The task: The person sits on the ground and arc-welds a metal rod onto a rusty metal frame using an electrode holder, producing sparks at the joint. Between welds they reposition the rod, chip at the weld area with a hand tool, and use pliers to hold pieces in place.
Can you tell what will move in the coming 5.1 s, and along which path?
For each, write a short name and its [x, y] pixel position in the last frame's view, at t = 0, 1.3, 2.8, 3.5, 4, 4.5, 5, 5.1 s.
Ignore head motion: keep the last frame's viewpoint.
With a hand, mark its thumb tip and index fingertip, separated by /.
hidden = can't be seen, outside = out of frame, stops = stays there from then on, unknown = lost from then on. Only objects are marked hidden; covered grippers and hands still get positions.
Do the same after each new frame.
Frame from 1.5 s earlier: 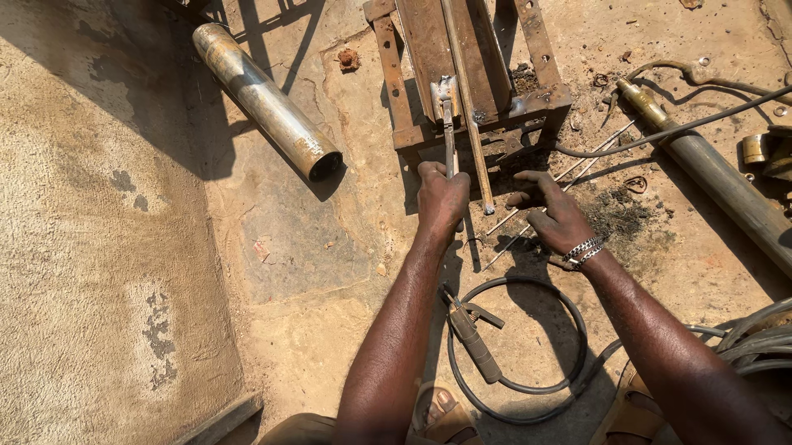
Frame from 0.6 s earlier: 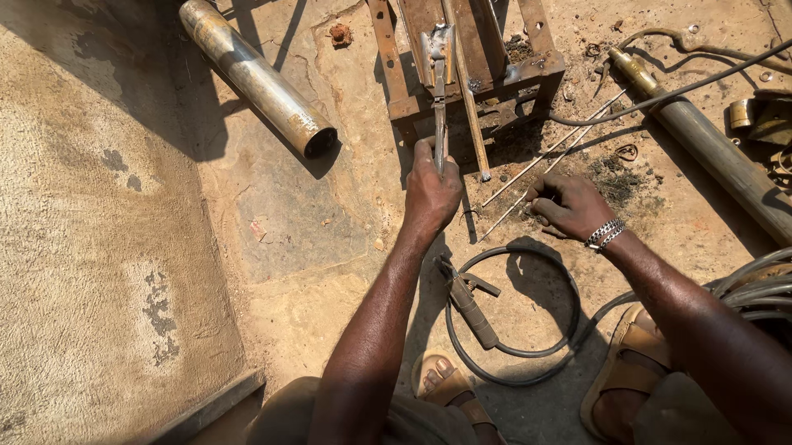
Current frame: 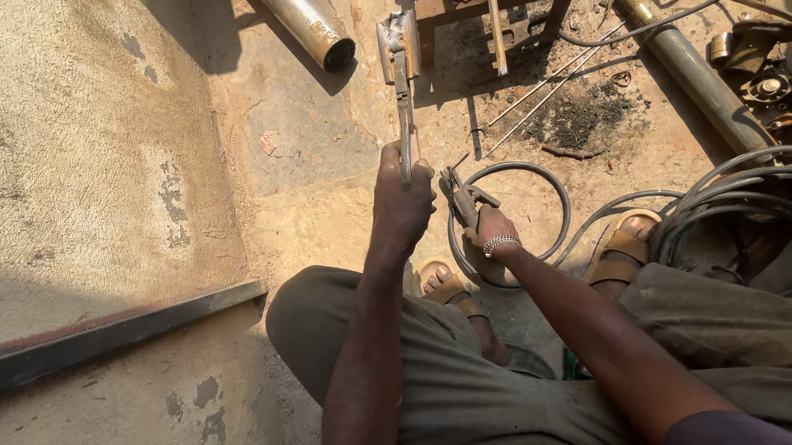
metal pliers: [403, 114] [507, 147] stops
small welded metal piece: [397, 40] [501, 100] stops
welding electrode holder with cable: [467, 206] outside [764, 80] [757, 86] [747, 85] [733, 85] stops
left hand: [422, 160]/[414, 143] [523, 189]/[498, 173] stops
right hand: [461, 230]/[484, 209] [765, 112]/[753, 92] [740, 150]/[740, 146] [737, 149]/[742, 130] [728, 149]/[734, 129] [723, 144]/[723, 131] [718, 149]/[725, 137] [718, 149]/[725, 139]

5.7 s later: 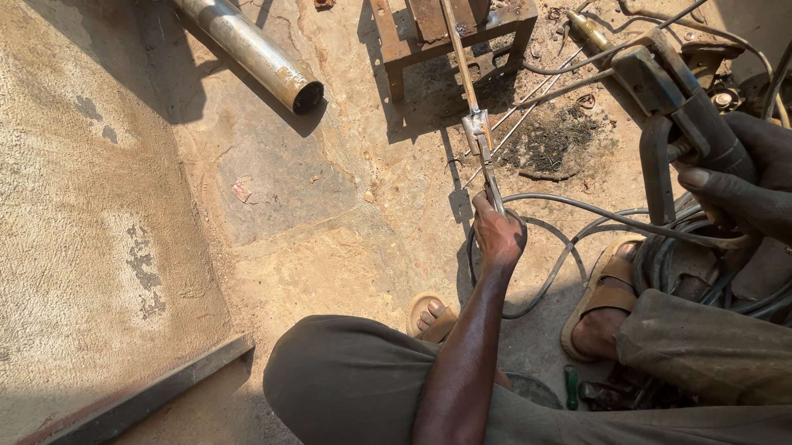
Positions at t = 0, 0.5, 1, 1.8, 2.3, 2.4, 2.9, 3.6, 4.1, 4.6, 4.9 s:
welding electrode holder with cable: [691, 117] [687, 119] [637, 80] [573, 102] [568, 106] [568, 106] [567, 107] [569, 105] [566, 108] [564, 108] [573, 109]
left hand: [509, 219]/[485, 199] [509, 218]/[485, 201] [506, 209]/[486, 198] [500, 199]/[476, 187] [500, 214]/[477, 188] [500, 203]/[478, 191] [499, 203]/[468, 184] [502, 218]/[478, 190] [506, 210]/[480, 188] [513, 214]/[475, 187] [502, 206]/[471, 184]
right hand: [684, 177]/[690, 158] [679, 180]/[684, 155] [640, 135]/[637, 104] [557, 143]/[595, 85] [558, 149]/[584, 96] [560, 149]/[587, 96] [560, 153]/[584, 100] [559, 150]/[588, 96] [556, 157]/[579, 103] [554, 157]/[582, 103] [563, 152]/[588, 105]

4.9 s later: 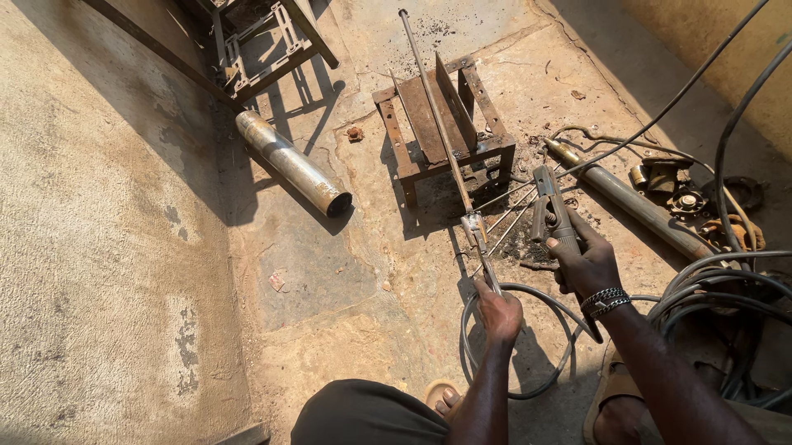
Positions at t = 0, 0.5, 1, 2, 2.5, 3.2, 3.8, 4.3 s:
welding electrode holder with cable: [554, 210] [561, 215] [561, 217] [576, 209] [557, 213] stops
right hand: [551, 245]/[567, 206] [553, 244]/[566, 212] [552, 246]/[572, 211] [569, 242]/[591, 209] [552, 252]/[571, 209] stops

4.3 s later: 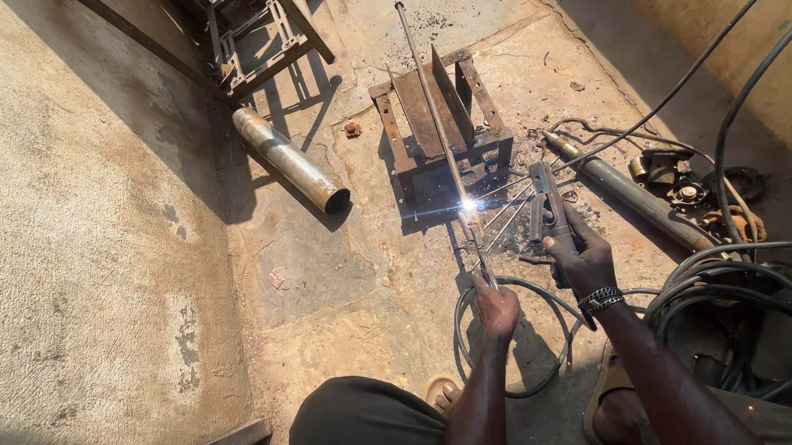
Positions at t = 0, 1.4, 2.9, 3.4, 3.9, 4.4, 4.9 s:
welding electrode holder with cable: [551, 206] [547, 205] [546, 210] [552, 213] [534, 215] [514, 232] [550, 210]
right hand: [546, 244]/[565, 202] [540, 242]/[559, 203] [541, 248]/[561, 207] [548, 245]/[564, 210] [539, 254]/[551, 210] [533, 265]/[528, 224] [545, 244]/[564, 205]

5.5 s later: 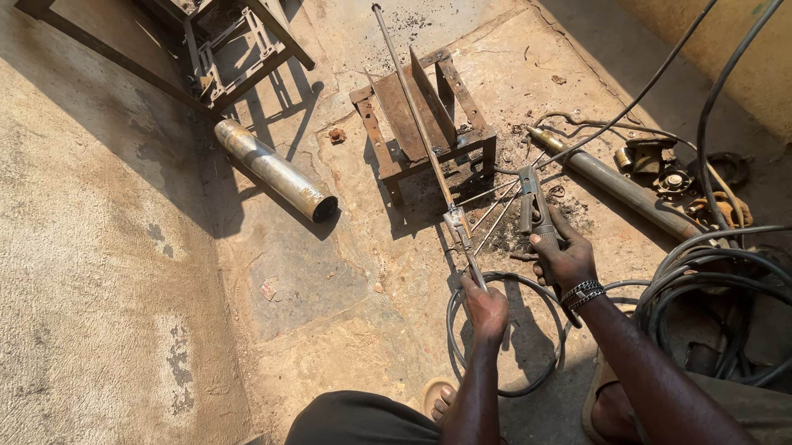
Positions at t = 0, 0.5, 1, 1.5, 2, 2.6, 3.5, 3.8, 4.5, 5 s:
metal pliers: [470, 257] [470, 256] [469, 257] [476, 254] [479, 262] [482, 272] stops
welding electrode holder with cable: [536, 209] [536, 210] [541, 209] [519, 206] [506, 210] [478, 254] [472, 252] stops
long metal rod: [411, 104] [413, 103] [412, 104] [420, 122] [430, 142] [424, 128] [412, 104] stops
left hand: [493, 290]/[469, 274] [490, 289]/[471, 273] [490, 290]/[471, 275] [497, 288]/[479, 275] [501, 290]/[474, 274] [499, 289]/[474, 271] [499, 284]/[472, 266] [498, 282]/[468, 264] [498, 278]/[467, 262] [508, 276]/[477, 261]
right hand: [533, 240]/[551, 205] [534, 242]/[551, 208] [539, 240]/[556, 207] [524, 247]/[532, 200] [517, 251]/[521, 206] [501, 280]/[481, 253] [500, 279]/[481, 255] [499, 279]/[484, 257] [495, 275]/[480, 252] [489, 290]/[481, 256]

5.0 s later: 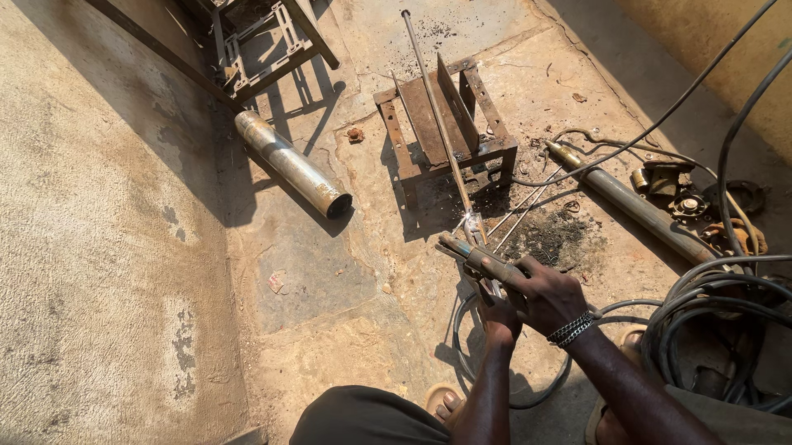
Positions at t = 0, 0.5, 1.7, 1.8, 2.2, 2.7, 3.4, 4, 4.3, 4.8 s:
left hand: [518, 286]/[487, 269] [516, 285]/[482, 264] [511, 287]/[480, 266] [511, 287]/[479, 264] [517, 293]/[511, 302] [514, 296]/[509, 306] [506, 291]/[486, 273] [518, 284]/[521, 289] [507, 272]/[504, 278] [467, 273]/[497, 290]
right hand: [499, 298]/[494, 263] [495, 303]/[486, 261] [498, 294]/[492, 256] [500, 293]/[493, 257] [494, 300]/[491, 254] [505, 287]/[492, 258] [498, 298]/[499, 263] [499, 293]/[500, 261] [505, 284]/[495, 256] [510, 282]/[499, 257]

